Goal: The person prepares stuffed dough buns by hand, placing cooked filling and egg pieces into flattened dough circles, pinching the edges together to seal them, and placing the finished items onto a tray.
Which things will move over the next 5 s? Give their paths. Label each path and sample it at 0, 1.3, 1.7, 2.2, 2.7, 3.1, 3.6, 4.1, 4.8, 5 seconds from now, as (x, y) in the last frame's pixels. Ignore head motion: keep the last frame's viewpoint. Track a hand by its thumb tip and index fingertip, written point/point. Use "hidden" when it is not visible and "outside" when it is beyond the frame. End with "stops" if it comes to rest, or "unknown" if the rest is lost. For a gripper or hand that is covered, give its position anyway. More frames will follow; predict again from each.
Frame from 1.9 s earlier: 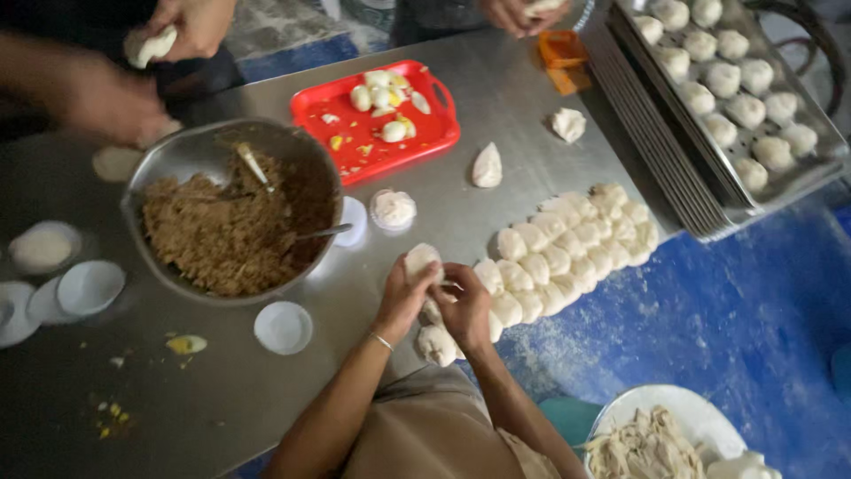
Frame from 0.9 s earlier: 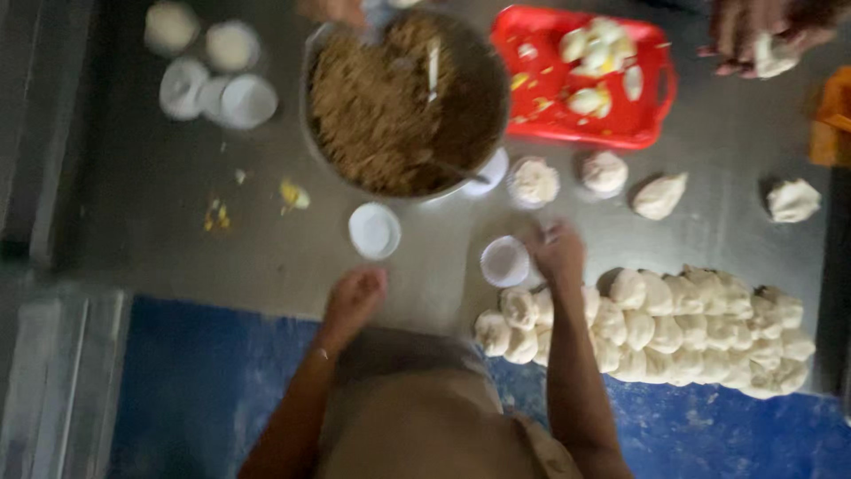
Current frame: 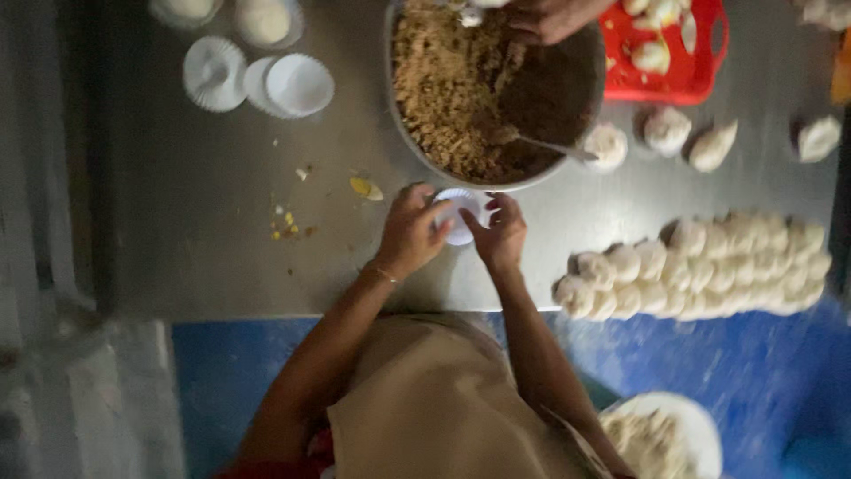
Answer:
dough wrapper for a bun: hidden (630, 292) (631, 289) (619, 191) (593, 218) (551, 214) (633, 253) (679, 263) (656, 251) (649, 241)
elongated dough piece: hidden (735, 328) (768, 274) (615, 219) outside (644, 189) stops
left hand: (447, 222)/(445, 199) (626, 301)/(618, 267) (618, 299)/(630, 252) (601, 214)/(622, 186) (594, 219)/(594, 200) (567, 209)/(557, 187) (664, 235)/(660, 223) (676, 272)/(684, 265) (683, 222)/(675, 233) (675, 208)/(667, 221)
right hand: (463, 209)/(485, 193) (724, 331)/(731, 327) (748, 239)/(750, 229) (616, 217)/(615, 211) (797, 310)/(799, 276) (590, 231)/(617, 211) (621, 259)/(620, 238) (679, 287)/(677, 269) (799, 408)/(794, 383) outside

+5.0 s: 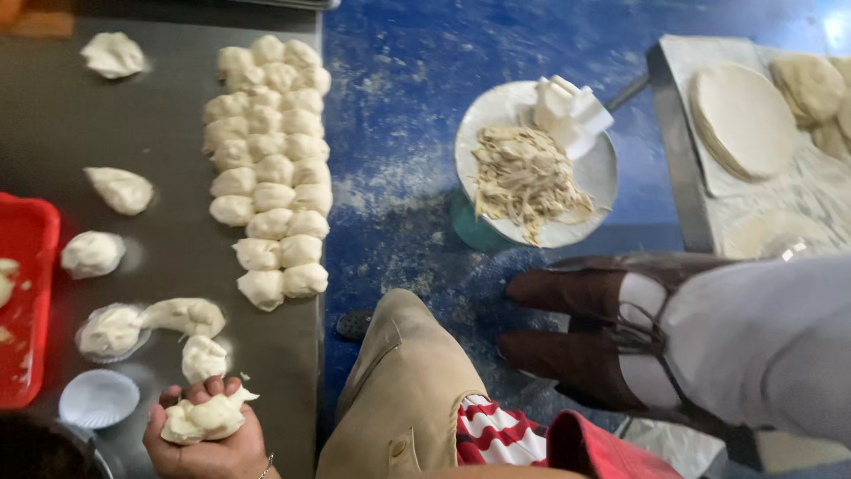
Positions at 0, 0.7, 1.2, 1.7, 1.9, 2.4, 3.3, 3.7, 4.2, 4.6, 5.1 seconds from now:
dough wrapper for a bun: (205, 416) (175, 420) (232, 323) outside (75, 477) (124, 466) outside outside outside outside outside
metal spoon: (143, 469) (143, 469) (143, 469) (143, 469) (143, 469) (143, 469) (143, 469) (143, 469) (143, 469) (143, 469) outside
left hand: (153, 416)/(176, 406) (127, 421)/(158, 419) (161, 354)/(188, 272) outside outside outside/(30, 467) outside outside outside outside outside
right hand: (339, 330)/(319, 290) (361, 311)/(328, 263) outside/(68, 425) outside outside outside outside (134, 366)/(93, 350) outside outside (131, 468)/(123, 461)

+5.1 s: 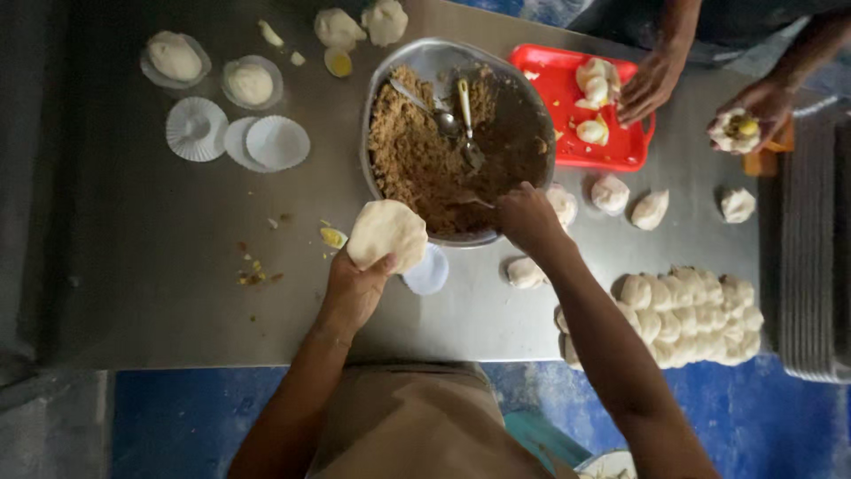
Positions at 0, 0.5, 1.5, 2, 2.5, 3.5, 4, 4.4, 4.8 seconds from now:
dough wrapper for a bun: (387, 236) (385, 215) (415, 203) (430, 204) (411, 201) (385, 194) (407, 181) (353, 204) (260, 291)
metal spoon: (479, 202) (468, 158) (486, 179) (452, 214) (440, 222) (461, 157) (441, 192) (486, 172) (498, 200)
left hand: (392, 251)/(386, 219) (385, 230)/(379, 204) (390, 191)/(411, 183) (377, 189)/(423, 180) (364, 187)/(401, 175) (357, 186)/(375, 175) (378, 170)/(400, 160) (346, 202)/(353, 186) (229, 296)/(248, 274)
right hand: (498, 216)/(507, 213) (471, 177)/(464, 156) (511, 195)/(508, 184) (490, 257)/(471, 226) (496, 259)/(474, 233) (486, 172)/(483, 162) (474, 215)/(462, 197) (505, 185)/(498, 168) (395, 237)/(394, 227)

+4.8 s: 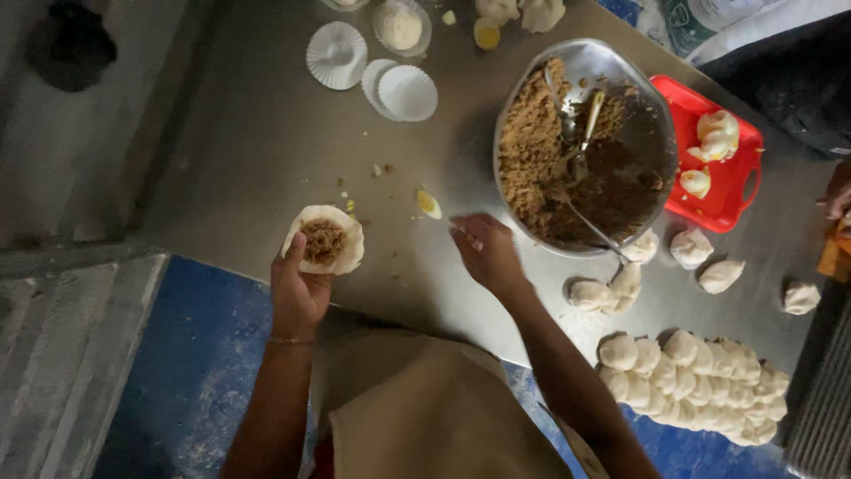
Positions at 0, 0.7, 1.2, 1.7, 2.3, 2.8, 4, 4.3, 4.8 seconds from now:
dough wrapper for a bun: (323, 239) (331, 251) (329, 257) (309, 285) (311, 270) (422, 268) (589, 305) (600, 314) (600, 311)
boiled egg wedge: (428, 204) (399, 219) (280, 276) (269, 300) (266, 287) (411, 292) (701, 368) (717, 376) hidden
left hand: (296, 236)/(314, 219) (313, 242)/(329, 232) (329, 255)/(342, 243) (305, 283)/(313, 267) (308, 270)/(313, 250) (415, 271)/(426, 238) (604, 315)/(620, 282) (610, 322)/(629, 279) (609, 319)/(630, 294)
right hand: (461, 227)/(462, 216) (408, 215)/(420, 204) (343, 273)/(335, 254) (372, 216)/(364, 196) (384, 218)/(387, 213) (440, 310)/(458, 281) (604, 325)/(620, 313) (612, 334)/(640, 317) (608, 333)/(624, 322)

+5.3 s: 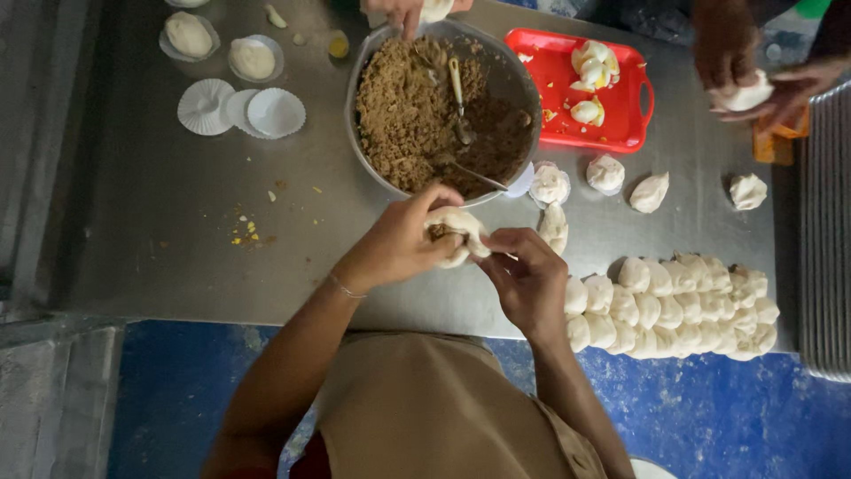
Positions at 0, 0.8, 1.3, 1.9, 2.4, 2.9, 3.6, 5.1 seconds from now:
dough wrapper for a bun: (455, 234) (465, 225) (488, 231) (506, 225) (501, 228) (490, 224) (501, 216) (467, 219)
left hand: (460, 243)/(463, 209) (468, 229)/(474, 189) (493, 229)/(503, 207) (491, 191)/(524, 191) (485, 195)/(515, 192) (480, 175)/(502, 195) (479, 172)/(512, 191) (461, 162)/(485, 193)
right hand: (478, 257)/(486, 238) (482, 252)/(492, 239) (503, 255)/(526, 233) (515, 246)/(526, 232) (510, 246)/(530, 226) (500, 245)/(515, 235) (520, 235)/(539, 215) (478, 234)/(493, 220)

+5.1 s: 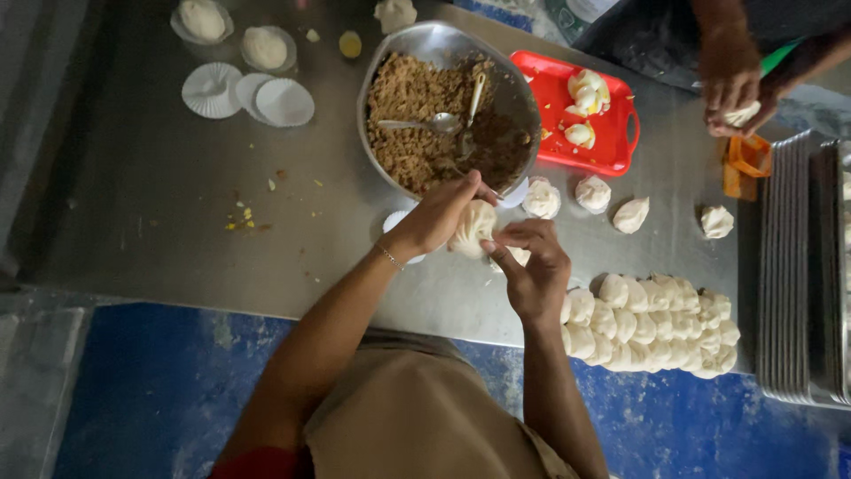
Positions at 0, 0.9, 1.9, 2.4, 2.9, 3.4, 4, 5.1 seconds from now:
dough wrapper for a bun: (472, 228) (420, 235) (405, 239) (220, 175) (215, 158) stops
white paper liner: (402, 236) (402, 236) (400, 240) (216, 178) (214, 160) stops
white paper liner: hidden hidden (345, 254) (287, 342) (406, 257) (423, 240) stops
left hand: (471, 173)/(488, 206) (379, 237)/(382, 238) (328, 244)/(337, 238) (275, 335)/(273, 327) (390, 251)/(381, 243) (432, 231)/(416, 213) (458, 226)/(477, 225) (473, 198)/(544, 234)
right hand: (481, 243)/(497, 231) (428, 239)/(433, 227) (419, 240)/(416, 231) (206, 180)/(210, 148) (463, 297)/(462, 292) (530, 264)/(532, 281) (518, 263)/(525, 248) (489, 273)/(525, 207)

